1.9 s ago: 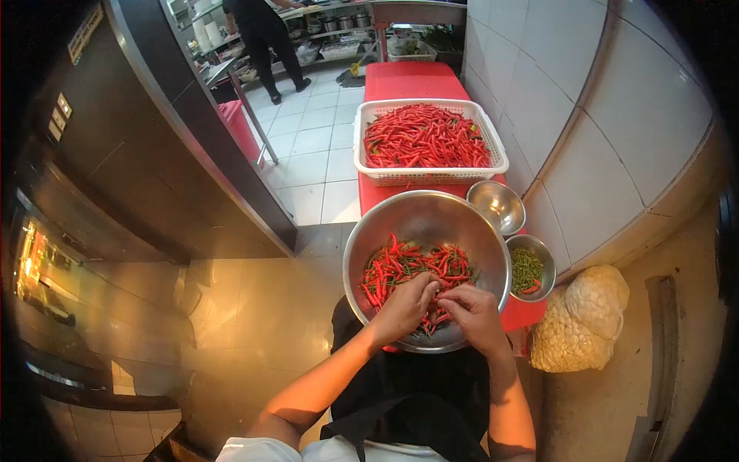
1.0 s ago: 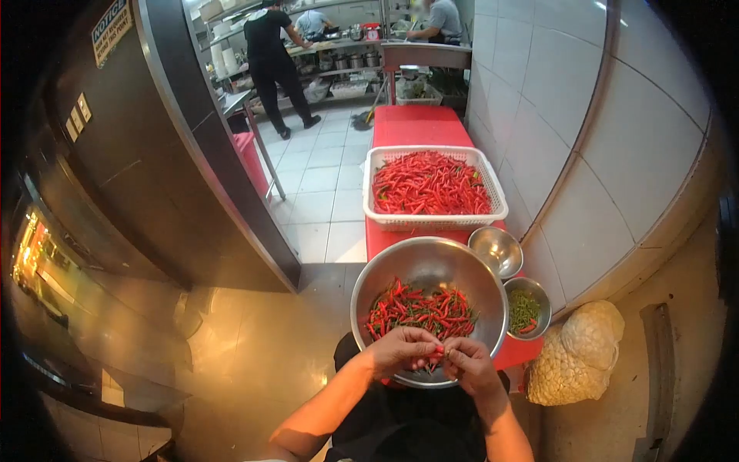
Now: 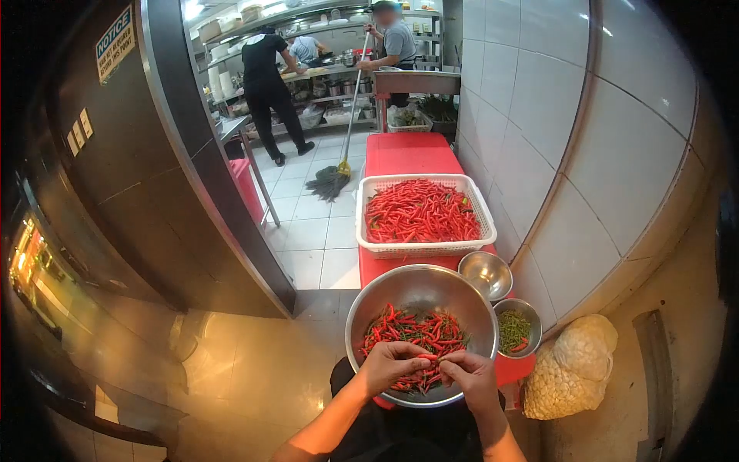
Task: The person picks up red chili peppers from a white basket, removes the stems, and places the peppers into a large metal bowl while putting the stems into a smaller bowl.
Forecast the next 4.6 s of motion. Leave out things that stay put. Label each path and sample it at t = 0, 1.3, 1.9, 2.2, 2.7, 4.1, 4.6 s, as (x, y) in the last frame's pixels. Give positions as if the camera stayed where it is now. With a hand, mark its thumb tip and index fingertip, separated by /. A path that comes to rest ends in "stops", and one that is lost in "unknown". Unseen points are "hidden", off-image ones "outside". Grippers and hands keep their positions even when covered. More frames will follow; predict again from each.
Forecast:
handful of red chili peppers: (428, 358) (427, 289) hidden hidden hidden hidden hidden
left hand: (425, 362)/(429, 357) (422, 292)/(432, 289) (407, 313)/(404, 316) (402, 374)/(404, 356) (404, 369)/(403, 362) (416, 346)/(416, 338) (426, 347)/(428, 347)
right hand: (444, 364)/(441, 364) (528, 322)/(529, 316) (481, 347)/(480, 343) (415, 376)/(418, 362) (425, 377)/(430, 368) (422, 332)/(424, 328) (426, 332)/(425, 336)

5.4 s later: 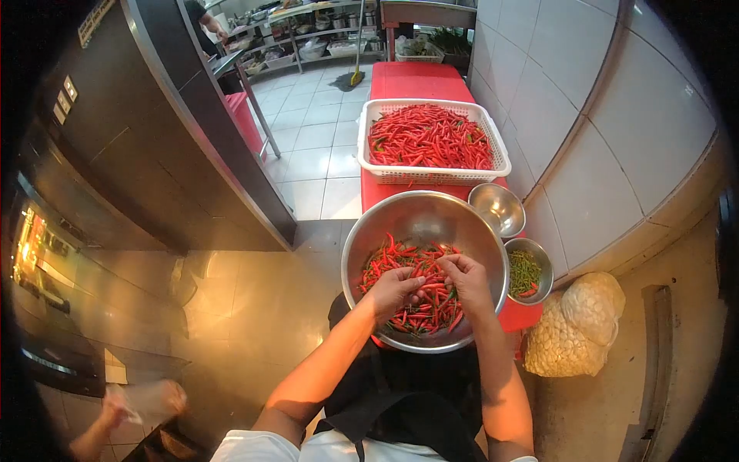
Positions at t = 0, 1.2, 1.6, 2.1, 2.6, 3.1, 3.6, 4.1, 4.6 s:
right hand: (440, 263)/(438, 263) (447, 274)/(450, 266) (427, 296)/(426, 289) (435, 295)/(430, 285) (428, 296)/(429, 287) (437, 284)/(436, 283) (442, 276)/(441, 276) (440, 286)/(437, 284) (448, 285)/(442, 285)

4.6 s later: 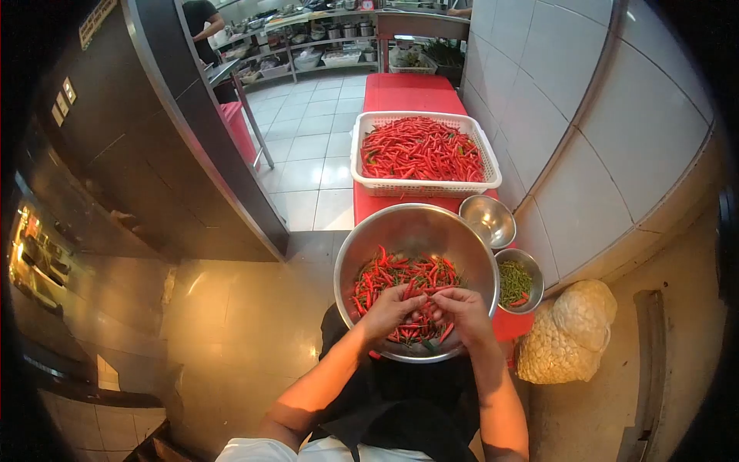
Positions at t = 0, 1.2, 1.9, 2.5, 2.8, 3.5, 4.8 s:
handful of red chili peppers: (416, 295) (425, 299) (422, 307) (423, 307) (420, 309) (426, 331) (405, 292)
left hand: (425, 296)/(427, 298) (436, 308)/(440, 306) (433, 315)/(438, 310) (429, 314)/(431, 313) (428, 316)/(428, 315) (429, 328)/(433, 335) (407, 289)/(416, 287)
right hand: (439, 296)/(433, 297) (442, 299)/(443, 289) (437, 306)/(438, 300) (440, 307)/(440, 302) (436, 312)/(435, 305) (440, 321)/(436, 323) (528, 273)/(530, 266)

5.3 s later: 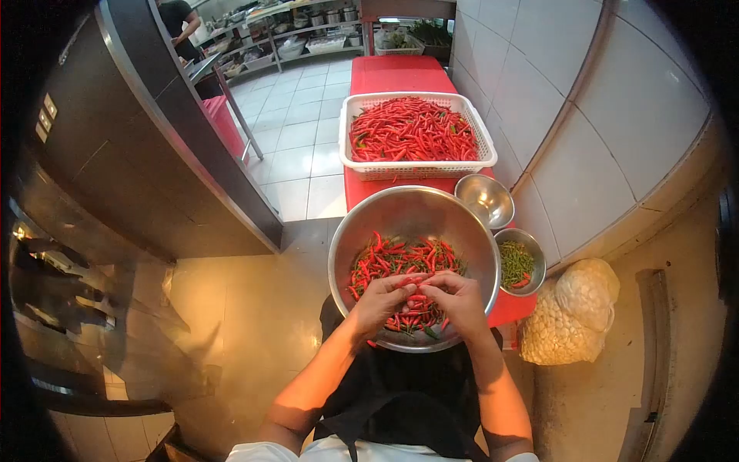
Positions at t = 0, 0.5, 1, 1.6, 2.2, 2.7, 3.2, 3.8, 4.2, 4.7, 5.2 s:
handful of red chili peppers: (413, 283) (416, 284) (408, 282) (406, 280) (396, 138) hidden hidden hidden hidden hidden hidden
handful of red chili peppers: hidden hidden hidden hidden hidden hidden hidden (424, 278) (417, 274) (408, 283) (406, 283)
left hand: (414, 285)/(424, 278) (418, 285)/(425, 285) (413, 281)/(421, 281) (402, 264)/(418, 264) (398, 123)/(399, 136) (387, 283)/(387, 278) (421, 303)/(428, 289) (416, 285)/(412, 277) (424, 269)/(427, 274) (417, 269)/(421, 281) (405, 266)/(416, 277)
right hand: (426, 289)/(425, 284) (431, 285)/(431, 285) (477, 266)/(474, 267) (461, 289)/(461, 284) (459, 294)/(460, 291) (448, 303)/(449, 300) (445, 292)/(447, 281) (441, 285)/(446, 272) (434, 278)/(430, 270) (452, 277)/(452, 267) (457, 263)/(452, 264)

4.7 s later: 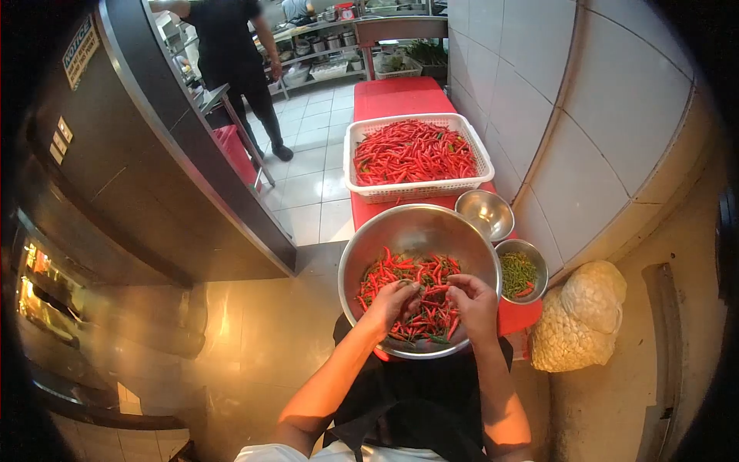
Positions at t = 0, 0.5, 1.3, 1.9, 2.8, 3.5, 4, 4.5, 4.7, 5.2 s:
handful of red chili peppers: (410, 296) (408, 297) (414, 309) (414, 304) (409, 302) (410, 296) (409, 298) (411, 302) (412, 307) (418, 309)
left hand: (417, 283)/(422, 293) (406, 280)/(417, 291) (408, 289)/(420, 288) (410, 292)/(420, 287) (399, 284)/(411, 284) (405, 284)/(415, 283) (404, 285)/(415, 285) (403, 288)/(413, 285) (404, 289)/(417, 285) (411, 285)/(425, 282)
right hand: (451, 289)/(451, 279) (454, 275)/(450, 276) (429, 300)/(423, 293) (420, 297)/(418, 286) (432, 294)/(429, 294) (419, 299)/(417, 300) (422, 297)/(420, 300) (426, 293)/(428, 295) (426, 293)/(425, 296) (515, 267)/(521, 256)

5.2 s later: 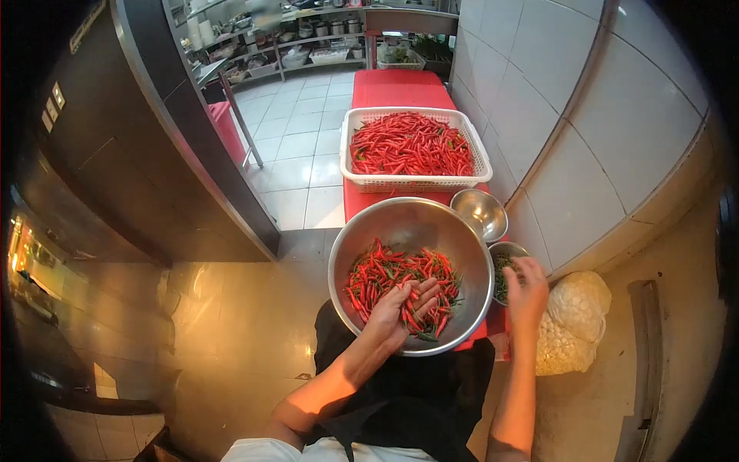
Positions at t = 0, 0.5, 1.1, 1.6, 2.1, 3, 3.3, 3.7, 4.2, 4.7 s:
handful of red chili peppers: (411, 305) (412, 310) (411, 304) (409, 306) (401, 301) (404, 302) (403, 305) (402, 300) (392, 292) (413, 298)
left hand: (405, 280)/(420, 278) (407, 290)/(421, 292) (402, 279)/(418, 278) (399, 280)/(415, 281) (388, 276)/(402, 274) (392, 280)/(407, 280) (394, 280)/(411, 281) (389, 276)/(404, 278) (377, 277)/(392, 278) (403, 284)/(415, 282)
right hand: (511, 270)/(518, 260) (431, 306)/(428, 295) (421, 310)/(425, 307) (420, 304)/(420, 303) (419, 309)/(415, 306) (417, 302)/(417, 299) (423, 302)/(418, 301) (484, 276)/(490, 268) (423, 301)/(423, 297) (431, 298)/(432, 293)

